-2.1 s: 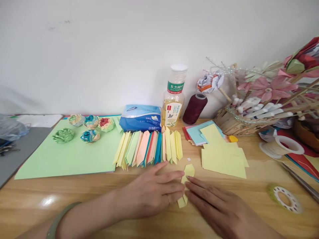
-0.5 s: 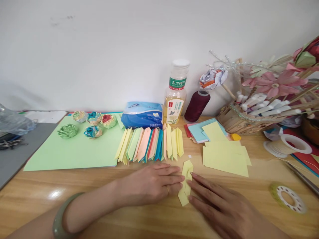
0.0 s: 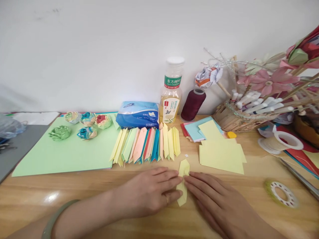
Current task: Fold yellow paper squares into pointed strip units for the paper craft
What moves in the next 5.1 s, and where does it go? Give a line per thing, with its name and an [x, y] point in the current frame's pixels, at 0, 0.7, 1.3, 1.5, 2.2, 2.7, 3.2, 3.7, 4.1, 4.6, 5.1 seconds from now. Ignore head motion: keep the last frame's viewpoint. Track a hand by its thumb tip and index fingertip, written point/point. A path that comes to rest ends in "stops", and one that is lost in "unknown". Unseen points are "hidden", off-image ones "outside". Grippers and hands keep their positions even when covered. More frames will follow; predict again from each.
yellow folded paper strip: [183, 182] [184, 182] [184, 181] [183, 186] [181, 185] [181, 186] [181, 186] [180, 187] [180, 187] [182, 184] [185, 183]
left hand: [174, 196]/[182, 191] [175, 196]/[180, 191] [176, 199]/[181, 192] [173, 195]/[172, 196] [177, 187]/[174, 193] [170, 183]/[170, 191] [172, 181]/[170, 186] [166, 180]/[169, 185] [160, 183]/[163, 187] [162, 184]/[170, 187] [175, 186]/[176, 189]
right hand: [200, 199]/[184, 186] [200, 190]/[187, 174] [195, 194]/[183, 178] [198, 198]/[187, 190] [195, 189]/[190, 193] [192, 179]/[193, 187] [190, 179]/[193, 188] [192, 178]/[195, 186] [195, 178]/[196, 186] [206, 181]/[200, 186] [195, 192]/[190, 193]

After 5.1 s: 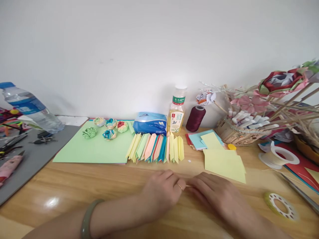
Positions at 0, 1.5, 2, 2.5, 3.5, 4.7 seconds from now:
yellow folded paper strip: [187, 186] [186, 139] [170, 146] stops
yellow paper sheet: [224, 166] [224, 166] [222, 163] [225, 160] [195, 188] [202, 190]
left hand: [177, 184]/[179, 188] [182, 197]/[182, 204] [184, 206]/[186, 211] [196, 215]/[188, 214] [191, 193]/[194, 198] [180, 189]/[184, 190]
right hand: [194, 187]/[190, 191] [205, 146]/[203, 142] [231, 175]/[229, 162] [241, 179]/[223, 165] [209, 203]/[202, 207] [216, 190]/[219, 199]

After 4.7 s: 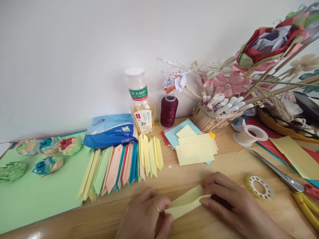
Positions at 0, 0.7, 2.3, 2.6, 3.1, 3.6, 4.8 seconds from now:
yellow paper sheet: [187, 202] [185, 202] [188, 199] [183, 197] [180, 203] [183, 203] [177, 188]
left hand: [162, 211]/[168, 209] [161, 201]/[165, 212] [173, 208]/[177, 202] [172, 210]/[184, 201] [161, 235]/[170, 214] [158, 235]/[169, 216] [169, 205]/[179, 193]
right hand: [202, 198]/[206, 205] [197, 190]/[209, 199] [205, 184]/[208, 192] [204, 235]/[187, 205] outside/[187, 207] outside/[171, 227] [192, 196]/[187, 194]

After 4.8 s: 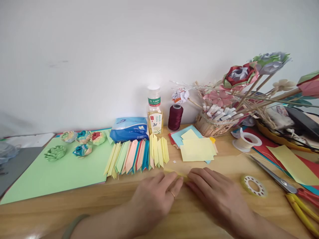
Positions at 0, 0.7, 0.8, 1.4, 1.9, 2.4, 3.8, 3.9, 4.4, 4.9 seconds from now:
yellow paper sheet: [180, 175] [179, 184] [181, 186] [179, 179] [180, 180] [174, 179] [181, 178] stops
left hand: [173, 187]/[181, 178] [175, 186]/[184, 176] [174, 183]/[181, 172] [171, 196]/[180, 169] [176, 192]/[177, 171] [172, 192]/[177, 169] [178, 207]/[177, 207] [178, 205]/[177, 206] [179, 200]/[180, 197] [175, 195]/[177, 207]
right hand: [192, 182]/[189, 182] [193, 193]/[187, 188] [193, 195]/[183, 187] [192, 196]/[188, 196] [189, 196]/[178, 188] [186, 196]/[176, 189] [188, 189]/[186, 196] [187, 188]/[186, 196] stops

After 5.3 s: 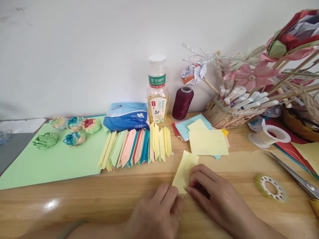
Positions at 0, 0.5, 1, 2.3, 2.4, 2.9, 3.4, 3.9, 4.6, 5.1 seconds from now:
yellow paper sheet: [184, 173] [185, 182] [201, 203] [202, 209] [201, 208] [202, 208] [202, 207] [203, 210] [190, 185] [188, 182]
left hand: [178, 194]/[178, 206] [176, 196]/[177, 193] [177, 198]/[183, 188] [177, 191]/[183, 184] [177, 190]/[184, 184] [174, 190]/[183, 185] [175, 190]/[183, 184] [174, 189]/[183, 186] [180, 211]/[184, 200] [181, 216]/[179, 214]
right hand: [193, 183]/[192, 191] [188, 211]/[181, 203] [193, 176]/[189, 174] [200, 188]/[185, 183] [200, 187]/[185, 182] [199, 186]/[185, 183] [204, 189]/[188, 183] [221, 198]/[213, 210] [202, 200]/[196, 206] [196, 194]/[196, 203]

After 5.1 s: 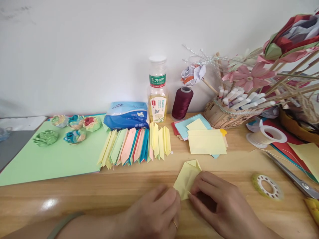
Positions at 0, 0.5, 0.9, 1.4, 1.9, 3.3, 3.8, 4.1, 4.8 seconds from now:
yellow paper sheet: [186, 180] [186, 179] [188, 180] [191, 194] [203, 209] [203, 212] [202, 209] stops
left hand: [179, 212]/[178, 211] [181, 201]/[182, 205] [182, 199]/[178, 202] [178, 196]/[182, 193] [180, 201]/[188, 192] unknown
right hand: [195, 191]/[194, 200] [195, 191]/[194, 196] [202, 193]/[191, 198] [197, 195]/[192, 199] [198, 183]/[197, 188] [197, 186]/[193, 189] [198, 187]/[190, 188] [203, 195]/[189, 188] [202, 189]/[190, 188]

